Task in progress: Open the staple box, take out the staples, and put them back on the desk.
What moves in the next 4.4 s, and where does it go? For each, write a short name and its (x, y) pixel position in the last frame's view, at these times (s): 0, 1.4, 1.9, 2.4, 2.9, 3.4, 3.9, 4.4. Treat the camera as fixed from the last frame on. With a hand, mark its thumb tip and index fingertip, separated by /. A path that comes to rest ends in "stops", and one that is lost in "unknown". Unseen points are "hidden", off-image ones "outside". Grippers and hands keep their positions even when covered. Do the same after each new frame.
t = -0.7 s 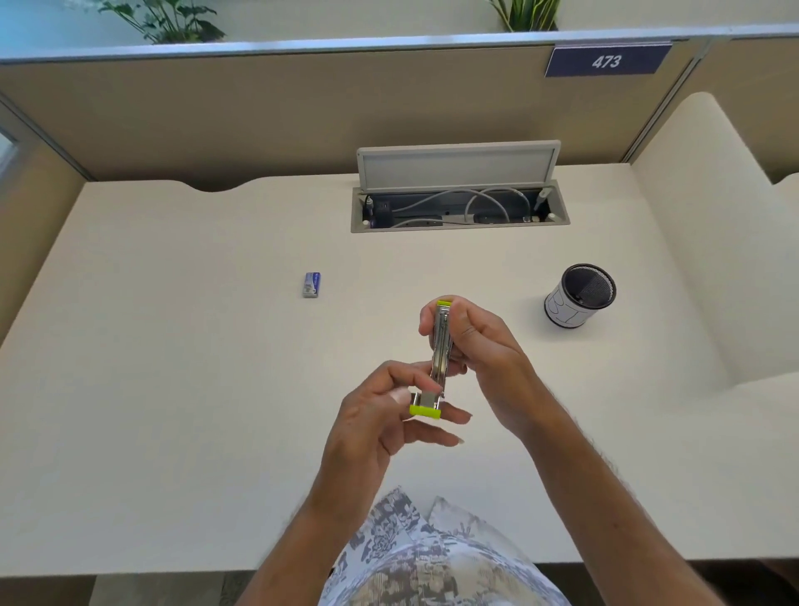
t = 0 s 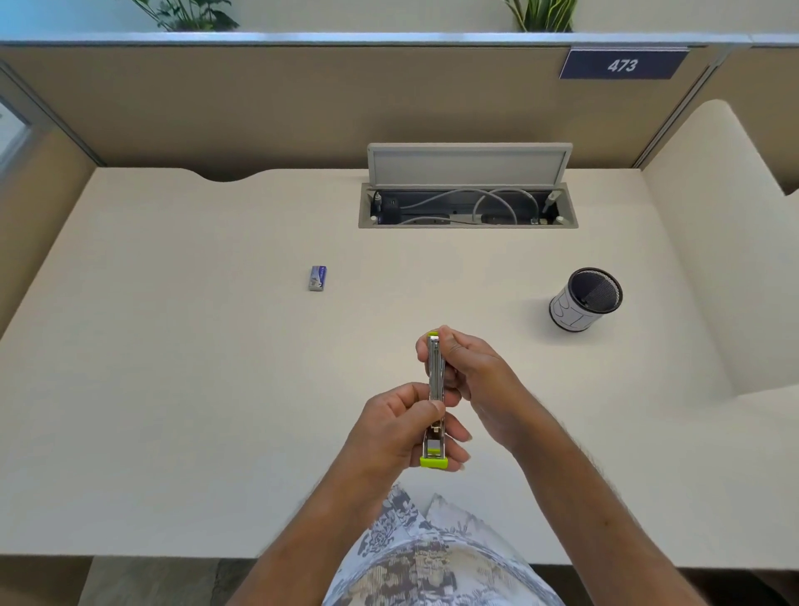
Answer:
small metal stapler with lime green tips: (434, 400) (423, 421) (422, 420) (422, 421) (422, 422) (428, 425) (431, 426) (426, 432)
left hand: (441, 401)/(455, 401) (433, 398)/(452, 397) (434, 392)/(450, 398) (437, 393)/(450, 400) (437, 392)/(450, 408) (443, 393)/(459, 404) (445, 385)/(466, 400) (426, 390)/(450, 426)
right hand: (438, 328)/(421, 360) (477, 376)/(447, 346) (441, 367)/(434, 359) (437, 363)/(419, 356) (428, 368)/(425, 358) (435, 374)/(422, 365) (439, 351)/(433, 373) (429, 353)/(418, 366)

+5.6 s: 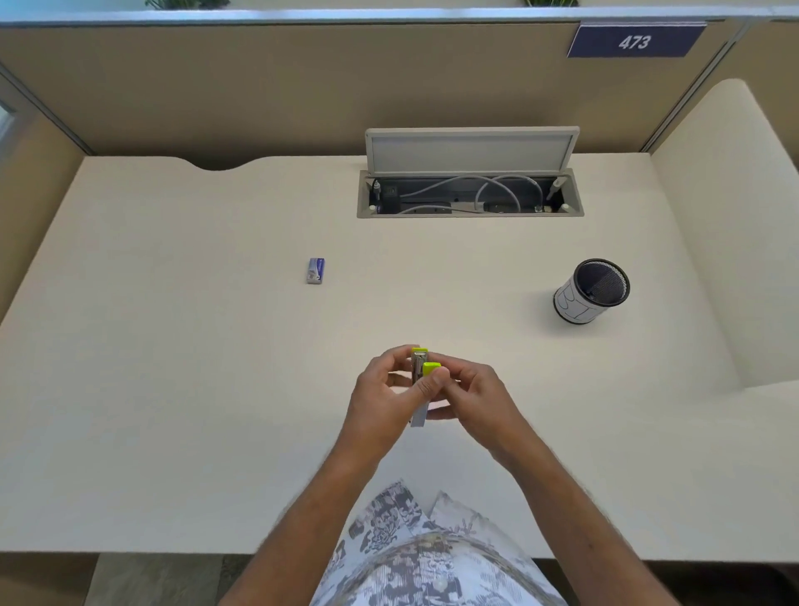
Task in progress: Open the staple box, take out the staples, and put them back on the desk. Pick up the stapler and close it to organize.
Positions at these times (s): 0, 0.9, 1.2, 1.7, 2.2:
small metal stapler with lime green tips: (422, 385) (408, 292) (417, 304) (416, 311) (416, 311)
left hand: (443, 370)/(426, 354) (420, 281)/(398, 293) (428, 291)/(402, 288) (414, 298)/(394, 290) (393, 323)/(386, 312)
right hand: (431, 366)/(410, 353) (452, 360)/(455, 344) (447, 342)/(449, 321) (414, 341)/(430, 319) (414, 335)/(426, 319)

